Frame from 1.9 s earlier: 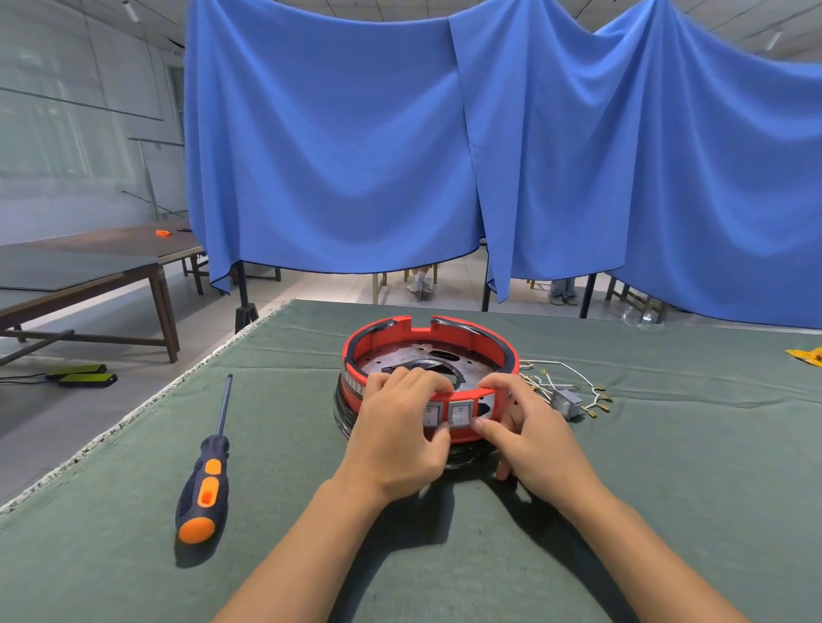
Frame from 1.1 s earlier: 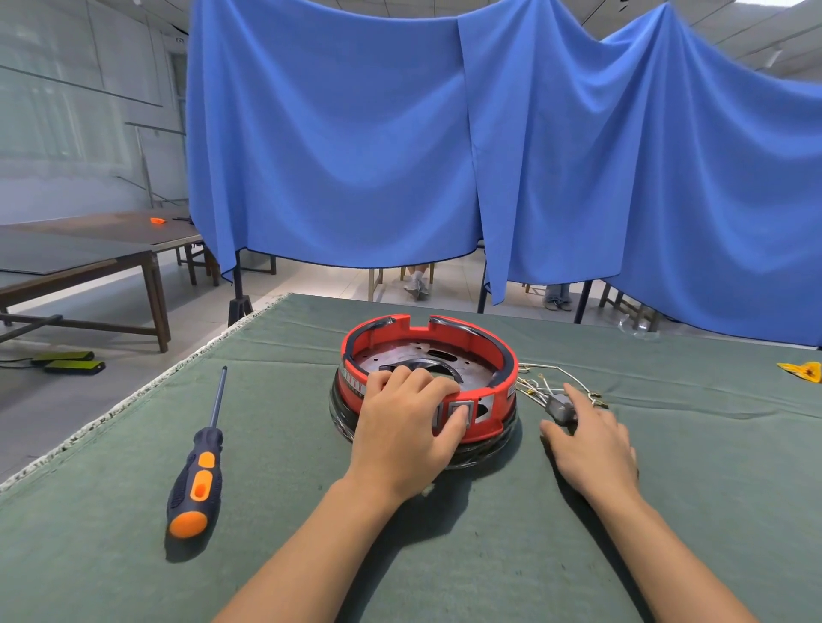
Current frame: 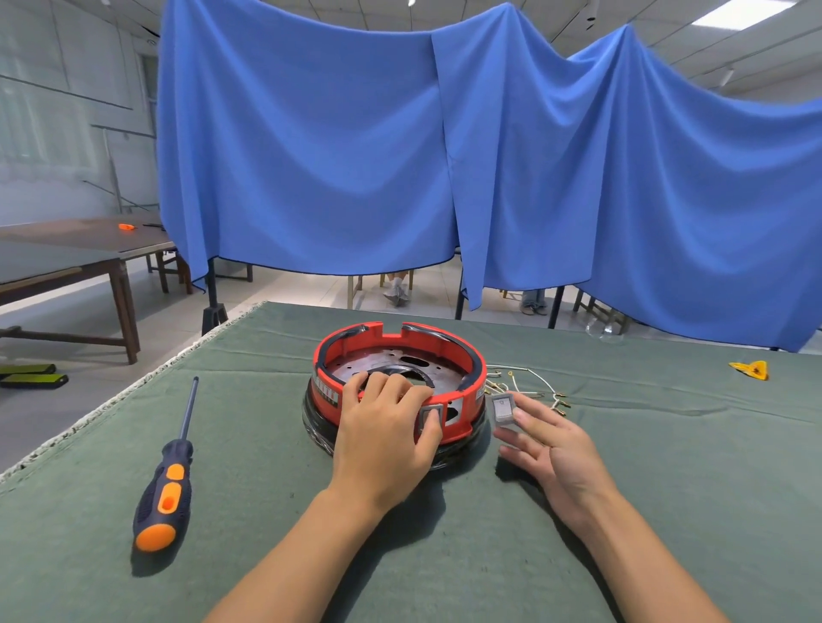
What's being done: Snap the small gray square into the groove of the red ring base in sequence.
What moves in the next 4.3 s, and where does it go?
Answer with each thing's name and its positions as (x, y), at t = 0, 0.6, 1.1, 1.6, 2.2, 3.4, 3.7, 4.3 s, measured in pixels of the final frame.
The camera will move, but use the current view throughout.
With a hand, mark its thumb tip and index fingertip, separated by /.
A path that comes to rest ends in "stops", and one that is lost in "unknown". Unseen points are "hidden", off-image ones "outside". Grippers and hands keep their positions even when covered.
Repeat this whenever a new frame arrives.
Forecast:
red ring base: (397, 389) (398, 394) (408, 397) (412, 397) (413, 398) (416, 402) (417, 401) (426, 403)
small gray square: (502, 409) (494, 429) (481, 433) (467, 437) stops
left hand: (435, 412)/(428, 406) (439, 421)/(434, 407) (440, 428)/(437, 411) (445, 408)/(443, 404) (461, 419)/(448, 406) (472, 420)/(460, 407) (471, 418)/(461, 405) (465, 417)/(461, 409)
right hand: (508, 414)/(502, 395) (483, 438)/(483, 409) (469, 440)/(478, 417) (460, 439)/(465, 421) (468, 428)/(469, 421) (475, 424)/(475, 423) (471, 424)/(479, 385) (466, 423)/(473, 405)

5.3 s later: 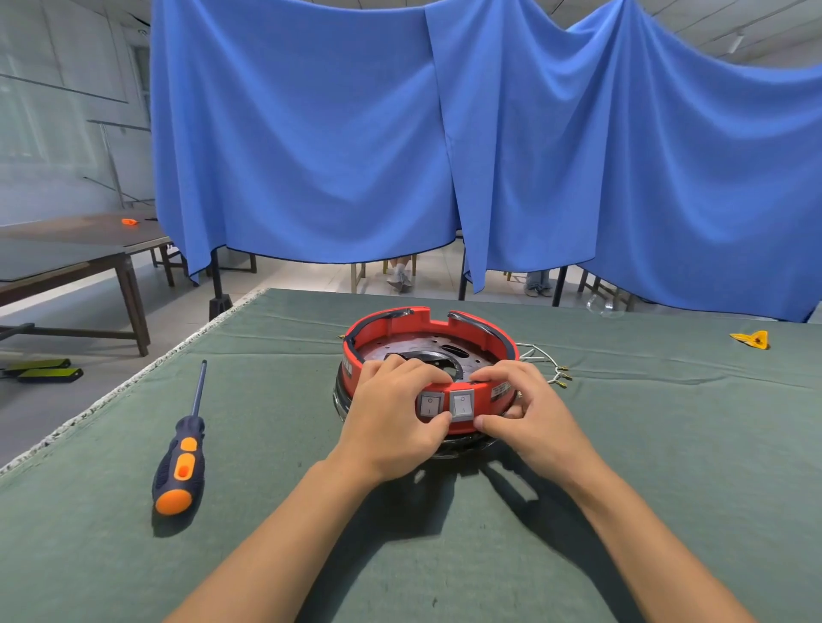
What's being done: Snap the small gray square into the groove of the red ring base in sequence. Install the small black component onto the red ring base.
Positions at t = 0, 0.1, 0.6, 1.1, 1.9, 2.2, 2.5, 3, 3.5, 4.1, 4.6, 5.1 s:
red ring base: (428, 379) (427, 379) (429, 380) (430, 395) (401, 407) (415, 413) (344, 423) (310, 406) (315, 391) (381, 391) (394, 409) (389, 404)
small gray square: (462, 406) (462, 406) (461, 406) (412, 425) (317, 412) (293, 418) (269, 424) (230, 433) (239, 415) (282, 382) (322, 353) (353, 335)
small black component: hidden hidden hidden hidden hidden hidden (423, 332) (423, 332) (428, 336) (501, 387) (511, 379) (436, 387)
left hand: (452, 411)/(451, 380) (450, 411)/(452, 380) (446, 406)/(453, 383) (415, 359)/(384, 395) (484, 384)/(419, 405) (489, 384)/(428, 405) (471, 377)/(416, 408) (422, 357)/(390, 371) (428, 347)/(390, 365) (409, 420)/(419, 411) (455, 374)/(432, 411) (381, 400)/(360, 417)
right hand: (475, 422)/(466, 381) (475, 421)/(467, 380) (475, 418)/(467, 382) (510, 424)/(489, 388) (504, 403)/(500, 350) (516, 384)/(531, 353) (469, 425)/(450, 391) (444, 363)/(440, 358) (423, 334)/(426, 330) (503, 381)/(493, 387) (512, 382)/(517, 370) (429, 386)/(427, 371)

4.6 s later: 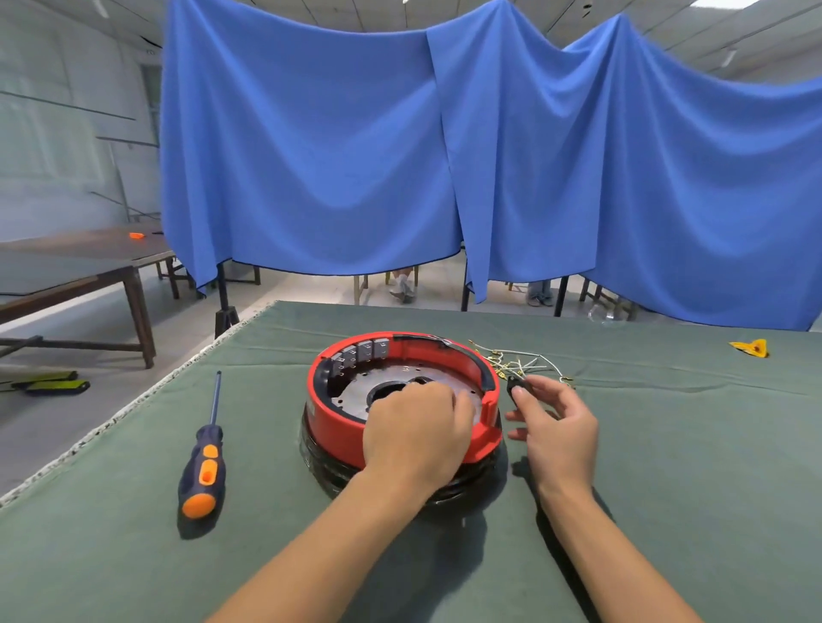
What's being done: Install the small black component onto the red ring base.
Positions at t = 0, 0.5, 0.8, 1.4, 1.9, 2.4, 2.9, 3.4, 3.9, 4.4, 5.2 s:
small gray square: (337, 364) (365, 346) stops
small black component: (516, 388) (445, 395) (431, 400) (458, 386) (448, 387) (436, 398) (425, 412) (413, 408) (415, 405) (413, 402) (413, 409)
left hand: (463, 383)/(441, 419) (393, 408)/(373, 425) (391, 400)/(397, 414) (437, 379)/(438, 387) (459, 385)/(456, 355) (432, 385)/(442, 383) (379, 384)/(401, 380) (378, 370)/(395, 365) (398, 384)/(416, 390) (378, 369)/(408, 381) (372, 387)/(408, 399)
right hand: (517, 391)/(522, 379) (438, 395)/(436, 380) (443, 396)/(434, 392) (477, 375)/(467, 391) (460, 396)/(440, 405) (443, 410)/(421, 381) (436, 413)/(434, 402) (425, 412)/(430, 409) (423, 409)/(430, 409) (425, 414)/(452, 412) (431, 417)/(389, 392)

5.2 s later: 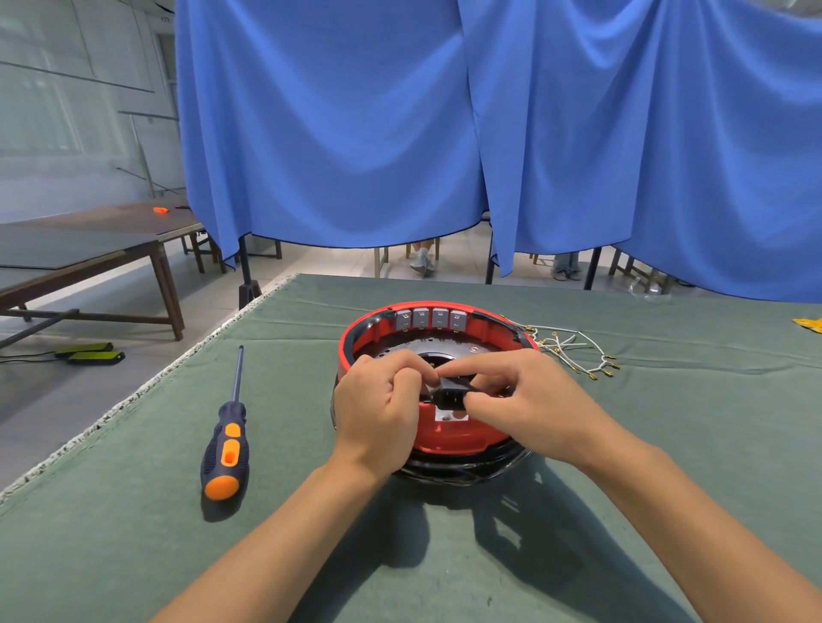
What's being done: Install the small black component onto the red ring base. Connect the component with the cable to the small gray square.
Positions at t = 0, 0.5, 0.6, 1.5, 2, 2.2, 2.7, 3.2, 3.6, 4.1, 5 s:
small black component: (451, 392) (456, 401) (458, 400) (464, 408) (450, 409) (452, 411) (451, 417) (458, 412) (475, 403) (473, 403) (468, 409)
white cable with brass terminals: (590, 342) (590, 342) (590, 342) (590, 342) (590, 342) (590, 342) (590, 342) (590, 342) (590, 342) (582, 340) (653, 320)
left hand: (403, 366)/(443, 380) (437, 369)/(438, 381) (439, 371)/(439, 389) (438, 368)/(429, 409) (413, 363)/(414, 399) (409, 353)/(405, 409) (409, 355)/(402, 410) (474, 394)/(457, 389) (504, 390)/(464, 400) (501, 391)/(465, 399) (501, 402)/(472, 405)
right hand: (468, 399)/(422, 372) (469, 384)/(439, 377) (470, 373)/(452, 388) (463, 385)/(508, 420) (438, 387)/(479, 426) (427, 383)/(462, 424) (425, 391)/(442, 408) (507, 363)/(494, 365) (557, 391)/(565, 361) (570, 375)/(574, 374) (618, 371)/(607, 368)

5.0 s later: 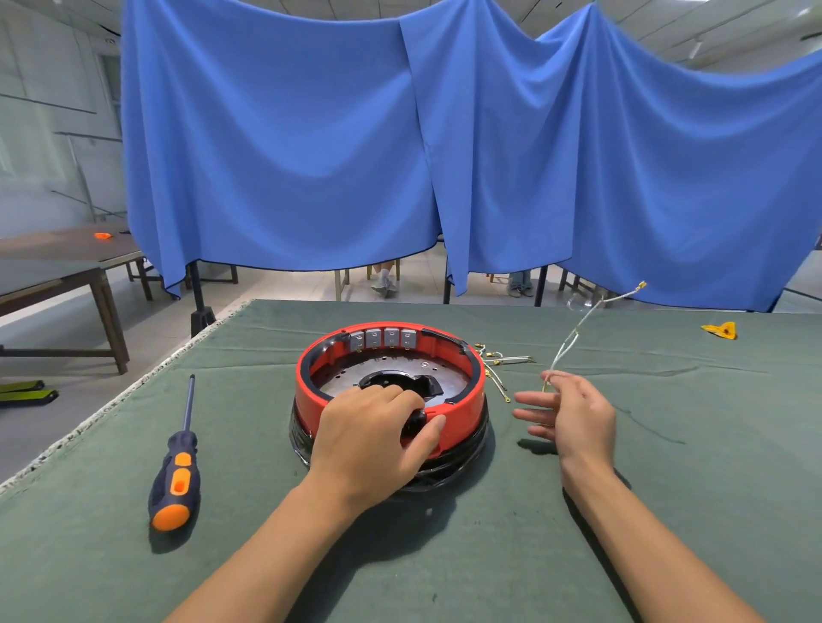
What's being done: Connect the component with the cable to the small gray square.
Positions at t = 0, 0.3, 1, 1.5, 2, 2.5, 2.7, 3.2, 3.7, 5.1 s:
red ring base: (390, 403) (403, 417) (409, 419) (409, 436) (416, 439) (418, 441) (422, 439) stops
small gray square: (357, 340) (373, 348) (373, 348) (359, 360) (363, 361) (364, 357) hidden hidden hidden hidden
small black component: (415, 421) (408, 442) (406, 437) (446, 459) (455, 460) stops
white cable with brass terminals: (574, 331) (467, 326) (470, 353) (450, 364) (437, 312) (436, 309) (423, 323) (418, 302) (432, 300) (424, 362)
left hand: (444, 412)/(420, 418) (440, 422)/(427, 432) (345, 380)/(349, 398) (376, 395)/(343, 435) (332, 384)/(343, 339) (357, 373)/(377, 368) (400, 376)/(391, 401) (393, 345)/(391, 375) (401, 357)/(407, 371) (381, 344)/(381, 355)
right hand: (549, 378)/(540, 376) (536, 352)/(524, 360) (514, 360)/(518, 353) (482, 350)/(495, 357) (493, 324)/(485, 331) (495, 317)/(486, 324) (475, 330)/(470, 341) (470, 325)/(457, 315) (480, 326)/(463, 328) (437, 366)/(445, 381)

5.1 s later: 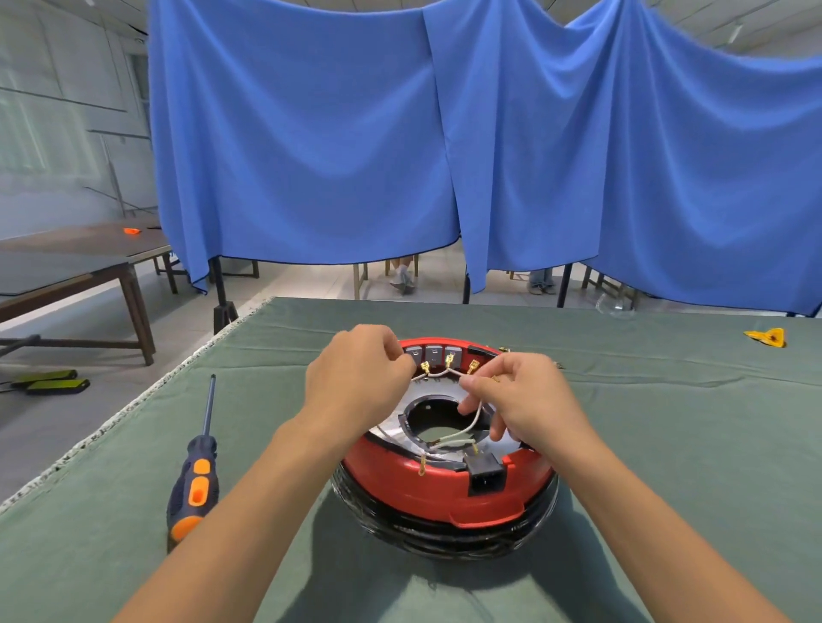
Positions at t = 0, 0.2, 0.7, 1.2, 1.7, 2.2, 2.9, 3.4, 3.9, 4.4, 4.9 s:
red ring base: (447, 447) (447, 445) (454, 468) (466, 493) (465, 487) (466, 487) (468, 489) stops
small black component: (484, 474) (492, 472) (529, 493) (567, 515) (569, 516) (566, 518) (570, 519) (574, 519) (568, 521) (571, 531) (569, 523)
white cable with brass terminals: (450, 372) (439, 385) (437, 404) (461, 429) (445, 402) (445, 409) (438, 409) stops
left hand: (404, 351)/(403, 362) (383, 375)/(385, 339) (372, 396)/(371, 356) (415, 364)/(404, 334) (407, 388)/(421, 350) (402, 381)/(424, 362) (395, 392)/(430, 347) (398, 393)/(433, 348) (413, 395)/(434, 351) (406, 393)/(433, 353) (403, 395)/(431, 349)
right hand: (462, 375)/(470, 391) (451, 383)/(460, 399) (462, 410)/(451, 412) (438, 417)/(442, 408) (441, 413)/(447, 402) (436, 409)/(441, 414) (442, 399)/(447, 405) (446, 401)/(448, 402) (429, 396)/(440, 404) (444, 398)/(443, 408) (452, 392)/(459, 414)

